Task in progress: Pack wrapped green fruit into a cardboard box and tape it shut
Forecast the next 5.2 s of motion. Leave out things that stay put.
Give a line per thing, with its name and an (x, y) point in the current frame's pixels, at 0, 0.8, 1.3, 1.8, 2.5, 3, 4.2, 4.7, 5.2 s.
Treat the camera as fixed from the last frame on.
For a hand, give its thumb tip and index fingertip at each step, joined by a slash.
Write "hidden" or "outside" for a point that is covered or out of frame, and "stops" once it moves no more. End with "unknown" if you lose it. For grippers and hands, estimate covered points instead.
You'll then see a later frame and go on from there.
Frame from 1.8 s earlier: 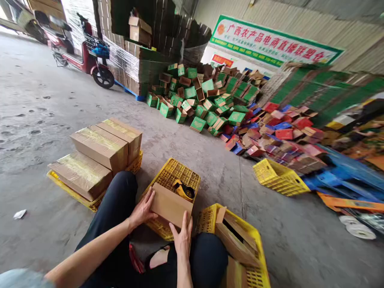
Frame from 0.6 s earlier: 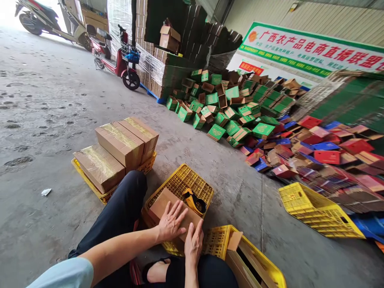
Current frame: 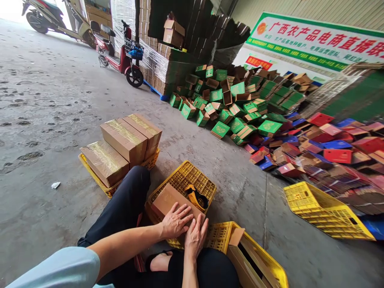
left hand: (189, 230)/(194, 216) (177, 223)/(178, 200) (174, 221)/(173, 199) (165, 224)/(173, 209) (167, 230)/(175, 214) (157, 216)/(161, 195) (170, 210)/(172, 194) (172, 206)/(171, 191) (165, 218)/(169, 194)
right hand: (193, 221)/(199, 214) (182, 219)/(190, 210) (183, 219)/(191, 210) (165, 222)/(172, 210) (168, 225)/(172, 213) (182, 225)/(193, 219) (189, 222)/(197, 218) (192, 224)/(203, 219) (182, 232)/(198, 225)

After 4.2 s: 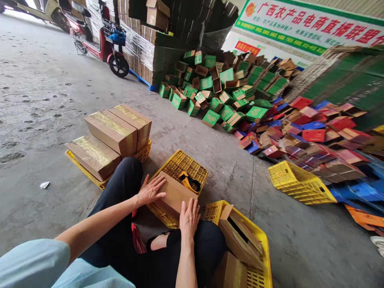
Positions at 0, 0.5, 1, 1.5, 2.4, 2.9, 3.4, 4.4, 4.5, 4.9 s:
taped brown cardboard box: (173, 197) (174, 198) (173, 198) (173, 199) (174, 197) (171, 184) (187, 201) stops
left hand: (165, 194)/(167, 180) (168, 191)/(165, 178) (161, 202)/(164, 180) (160, 202)/(164, 189) (159, 191)/(156, 179) (172, 186)/(175, 171) (195, 221)/(201, 209) (179, 211)/(194, 196) (180, 211)/(194, 198) (181, 210)/(187, 205)
right hand: (183, 203)/(192, 199) (186, 204)/(197, 200) (178, 212)/(192, 205) (175, 212)/(180, 203) (188, 205)/(197, 207) unknown

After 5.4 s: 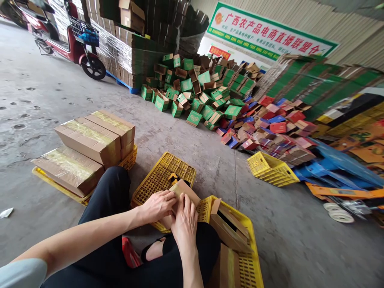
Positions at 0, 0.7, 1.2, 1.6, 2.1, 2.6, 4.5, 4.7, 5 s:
taped brown cardboard box: (180, 204) (179, 203) (178, 202) (174, 201) (175, 201) (176, 199) (178, 205) (166, 202) (165, 204)
left hand: (172, 213)/(178, 204) (171, 213)/(181, 194) (168, 212)/(176, 200) (167, 211)/(176, 198) (168, 211)/(174, 199) (167, 212)/(173, 198) (158, 192)/(155, 189) (150, 192)/(147, 186) (149, 197)/(147, 187)
right hand: (177, 210)/(180, 193) (174, 208)/(182, 191) (181, 206)/(174, 194) (177, 193)/(173, 184) (177, 195)/(173, 184) (177, 202)/(171, 192) (204, 221)/(202, 212) (186, 213)/(187, 209) (185, 214)/(185, 210)

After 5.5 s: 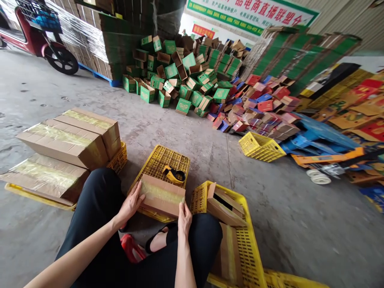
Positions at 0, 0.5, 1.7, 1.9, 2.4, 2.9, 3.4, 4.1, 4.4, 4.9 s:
left hand: (143, 195)/(142, 181) (147, 197)/(148, 185) (154, 196)/(157, 186) (147, 195)/(148, 184) (144, 192)/(148, 184) (146, 194)/(148, 183) (157, 210)/(159, 191) (160, 219)/(168, 204) (150, 213)/(158, 196) (146, 205)/(152, 193)
right hand: (183, 202)/(182, 201) (179, 203)/(184, 196) (172, 202)/(176, 194) (171, 200)/(175, 194) (148, 193)/(149, 184) (175, 201)/(176, 193) (173, 212)/(175, 199) (174, 215)/(174, 203) (174, 216)/(174, 203) (153, 204)/(153, 193)

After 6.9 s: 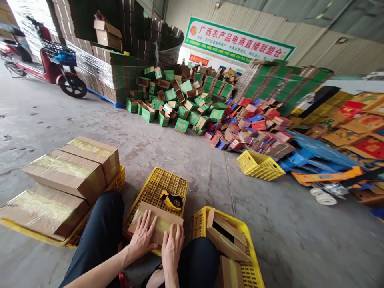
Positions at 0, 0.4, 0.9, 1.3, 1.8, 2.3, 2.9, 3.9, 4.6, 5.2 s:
left hand: (156, 243)/(156, 216) (145, 239)/(155, 219) (147, 240)/(155, 220) (146, 243)/(151, 215) (150, 242)/(151, 217) (151, 242)/(155, 218) (142, 240)/(146, 212) (139, 238)/(146, 215) (141, 239)/(149, 219) (142, 241)/(150, 222)
right hand: (166, 232)/(171, 223) (163, 234)/(168, 225) (157, 234)/(161, 223) (163, 235)/(168, 223) (156, 234)/(161, 223) (159, 234)/(164, 224) (166, 234)/(173, 225) (155, 238)/(161, 219) (157, 239)/(159, 221) (153, 239)/(154, 226)

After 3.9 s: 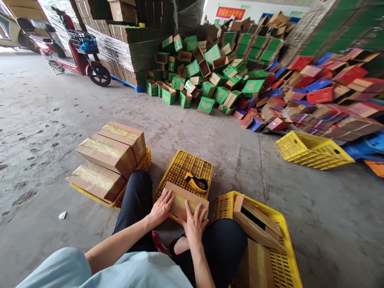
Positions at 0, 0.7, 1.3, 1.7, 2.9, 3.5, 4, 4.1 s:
taped brown cardboard box: (184, 206) (184, 205) (184, 207) (184, 206) (185, 197) (189, 203) (186, 202) (184, 203)
left hand: (169, 214)/(174, 196) (171, 215)/(177, 200) (172, 217)/(178, 203) (169, 207)/(165, 191) (186, 202)/(190, 190) (192, 216)/(198, 204) (193, 200)/(192, 186) (190, 192)/(185, 182)
right hand: (183, 217)/(188, 201) (185, 218)/(187, 203) (181, 218)/(182, 207) (195, 224)/(200, 214) (182, 218)/(186, 204) (202, 199)/(205, 192) (201, 201)/(202, 195) (199, 201)/(201, 195)

